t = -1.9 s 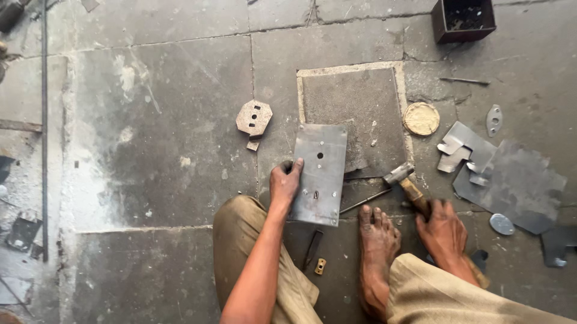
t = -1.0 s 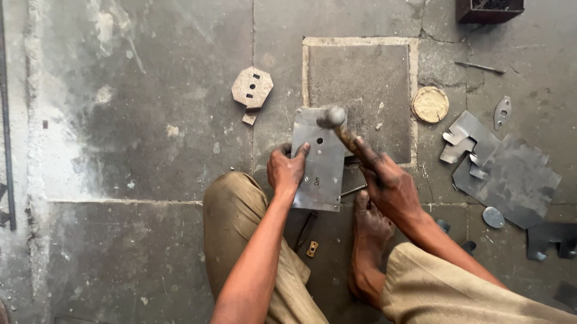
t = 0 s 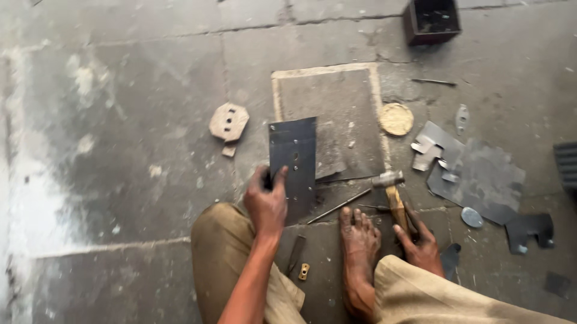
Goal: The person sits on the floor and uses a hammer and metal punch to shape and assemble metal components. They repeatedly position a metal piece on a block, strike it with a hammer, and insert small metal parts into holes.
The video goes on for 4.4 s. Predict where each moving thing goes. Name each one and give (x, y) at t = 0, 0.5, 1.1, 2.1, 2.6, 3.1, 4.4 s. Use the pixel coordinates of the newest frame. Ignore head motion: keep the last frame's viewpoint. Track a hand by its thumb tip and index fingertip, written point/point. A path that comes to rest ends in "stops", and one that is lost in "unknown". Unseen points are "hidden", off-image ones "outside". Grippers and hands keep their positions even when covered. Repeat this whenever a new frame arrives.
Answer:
rectangular steel lock plate: (293, 168) (375, 165) (355, 188) (351, 182) (362, 178) stops
wooden-handled hammer: (397, 205) (405, 193) (417, 175) stops
octagonal metal plate with bent tab: (229, 121) (229, 121) (229, 121) (229, 121) (229, 121) (259, 136) (334, 157)
small brass piece: (304, 272) (304, 272) (304, 272) (304, 272) (304, 272) (373, 201) (362, 185)
steel anvil block: (328, 151) (328, 150) (298, 103) stops
left hand: (285, 171)/(276, 174) (331, 179)/(328, 130) (265, 128)/(242, 114) (345, 209)/(346, 206) (281, 164)/(271, 169) (262, 165)/(239, 154) (310, 182)/(302, 172)
right hand: (393, 227)/(401, 205) (406, 195)/(398, 183) (384, 226)/(389, 213) (371, 195)/(377, 182) (337, 283)/(325, 279) (379, 209)/(379, 204) (369, 198)/(371, 169)

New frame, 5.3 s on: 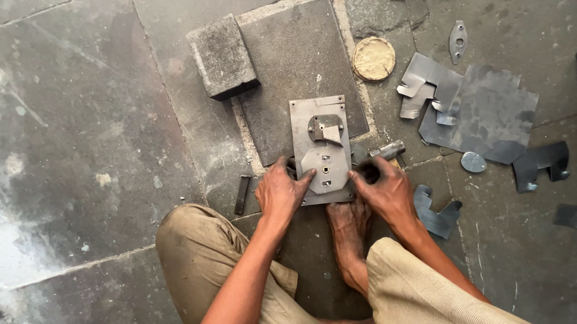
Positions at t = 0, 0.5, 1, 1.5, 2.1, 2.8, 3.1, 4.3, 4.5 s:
octagonal metal plate with bent tab: (325, 169) (326, 168) (323, 169) (329, 170) (328, 170) (330, 174) (328, 174) (325, 167) (309, 135)
steel anvil block: (223, 58) (223, 58) (223, 58) (223, 58) (223, 58) (223, 58) (218, 53) (264, 106) (264, 106)
left hand: (315, 173)/(289, 161) (315, 173)/(296, 165) (313, 166)/(299, 165) (318, 168)/(307, 168) (319, 164)/(304, 168) (313, 161)/(283, 170) (258, 69)/(174, 46) (313, 172)/(289, 160) (302, 150)/(300, 137)
right hand: (351, 173)/(361, 165) (345, 158)/(356, 161) (348, 162)/(344, 164) (346, 155)/(349, 160) (355, 162)/(350, 166) (340, 157)/(348, 122) (338, 154)/(343, 127) (338, 148)/(343, 122) (346, 146)/(364, 103)

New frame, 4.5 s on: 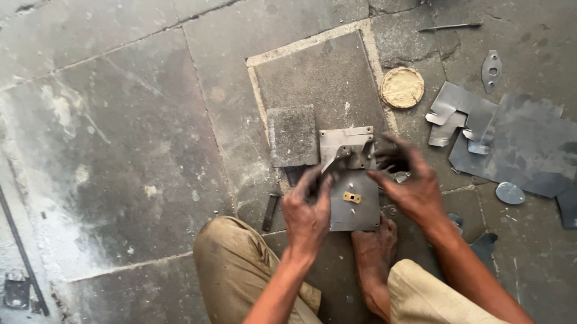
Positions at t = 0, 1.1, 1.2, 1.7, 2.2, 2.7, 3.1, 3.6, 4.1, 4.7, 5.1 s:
wooden-handled hammer: (416, 187) (430, 202) (434, 204) (421, 191) (396, 192) (370, 194) outside (400, 187) (534, 321) (389, 175) (499, 178)
octagonal metal plate with bent tab: (334, 165) (300, 156) stops
dark steel punch: (270, 212) (267, 149) (275, 158) (302, 142) (303, 149) (299, 153) (304, 148) (282, 153) (289, 161) stops
left hand: (327, 177)/(325, 167) (281, 146)/(275, 138) (287, 149)/(279, 138) (308, 144)/(305, 121) (304, 147)/(307, 125) (304, 141)/(304, 126) (298, 144)/(307, 122) (295, 146)/(291, 129) (302, 151)/(295, 135) stops
right hand: (369, 175)/(385, 137) (425, 239)/(420, 224) (429, 238)/(442, 231) (413, 227)/(424, 217) (375, 223)/(370, 210) (387, 213)/(404, 197) (432, 205)/(456, 186) (395, 219)/(412, 207) (538, 253)/(562, 230) (394, 206)/(410, 195) (445, 211)/(470, 205)

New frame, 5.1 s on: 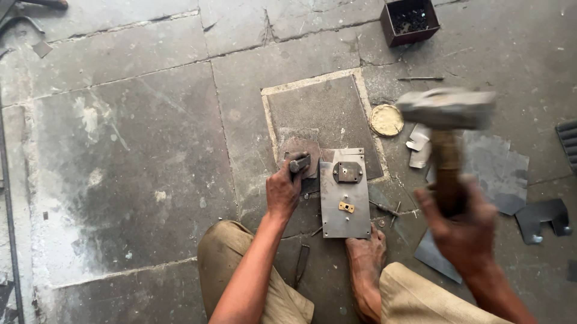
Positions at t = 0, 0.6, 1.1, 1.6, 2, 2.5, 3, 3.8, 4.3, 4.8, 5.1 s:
rectangular steel lock plate: (345, 193) (345, 193) (345, 193) (345, 193) (345, 193) (345, 193) (357, 199) (355, 203) stops
wooden-handled hammer: (446, 153) (366, 203) (374, 180) (348, 173) (405, 190) (436, 212) stops
octagonal metal plate with bent tab: (304, 157) (304, 157) (304, 157) (303, 160) (310, 164) (361, 210) (360, 212) (358, 217) stops
small brass piece: (346, 207) (346, 207) (346, 207) (346, 207) (346, 207) (346, 207) (346, 207) (358, 215) stops
dark steel punch: (298, 165) (289, 163) (292, 246) stops
left hand: (305, 166)/(301, 152) (298, 161)/(290, 152) (296, 190)/(287, 187) (311, 184)/(306, 141) (310, 179)/(310, 159) (349, 213)/(336, 218) (346, 212)/(327, 213) (352, 218)/(333, 217) (351, 217)/(327, 228) stops
right hand: (418, 193)/(435, 187) (378, 230)/(389, 216) (388, 220)/(394, 185) (362, 206)/(359, 178) (414, 223)/(422, 198) (389, 216)/(394, 207) (375, 211)/(387, 206) (372, 212)/(387, 213) (376, 220)/(380, 218) (373, 215)/(386, 211) (373, 216)/(383, 215)

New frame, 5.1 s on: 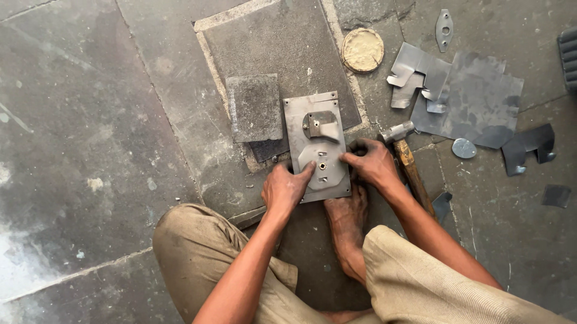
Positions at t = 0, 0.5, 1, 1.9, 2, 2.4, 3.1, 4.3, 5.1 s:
left hand: (314, 166)/(292, 170) (312, 159)/(291, 171) (311, 172)/(296, 169) (301, 128)/(303, 125) (300, 128)/(301, 126) (301, 125)/(304, 123) (307, 158)/(293, 154) (313, 165)/(293, 166) (293, 153)/(305, 162)
right hand: (340, 154)/(351, 147) (346, 160)/(349, 156) (338, 151)/(351, 154) (343, 132)/(340, 117) (342, 132)/(341, 117) (340, 128)/(342, 119) (346, 156)/(358, 145) (343, 155)/(346, 153) (347, 150)/(330, 132)

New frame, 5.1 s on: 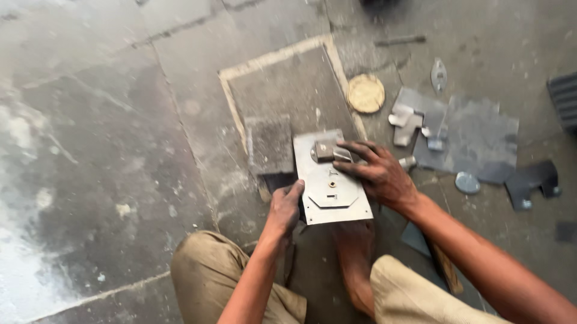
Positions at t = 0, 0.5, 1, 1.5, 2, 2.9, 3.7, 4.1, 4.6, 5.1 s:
rectangular steel lock plate: (332, 177) (325, 191) (311, 185) (317, 190) (320, 192) (384, 163) (378, 162) (344, 178) (321, 186) (323, 195)
octagonal metal plate with bent tab: (333, 184) hidden hidden hidden hidden (315, 165) (309, 168) (298, 168) hidden hidden
small brass piece: (333, 184) (327, 174) (305, 164) (311, 165) (315, 165) (313, 164) (309, 168) (303, 165) (316, 165) (316, 177)
left hand: (300, 180)/(311, 188) (313, 178)/(321, 177) (292, 175)/(301, 169) (257, 170)/(300, 155) (266, 165)/(305, 154) (309, 173)/(313, 165) (296, 166)/(305, 163) (286, 165)/(307, 167) (297, 168)/(308, 159) (305, 177)/(316, 176)
right hand: (349, 177)/(333, 160) (348, 192)/(337, 181) (328, 198)/(346, 154) (332, 196)/(353, 154) (340, 194)/(356, 160) (399, 172)/(396, 158) (396, 170)/(396, 151) (365, 182)/(378, 159) (343, 192)/(357, 167) (339, 199)/(329, 185)

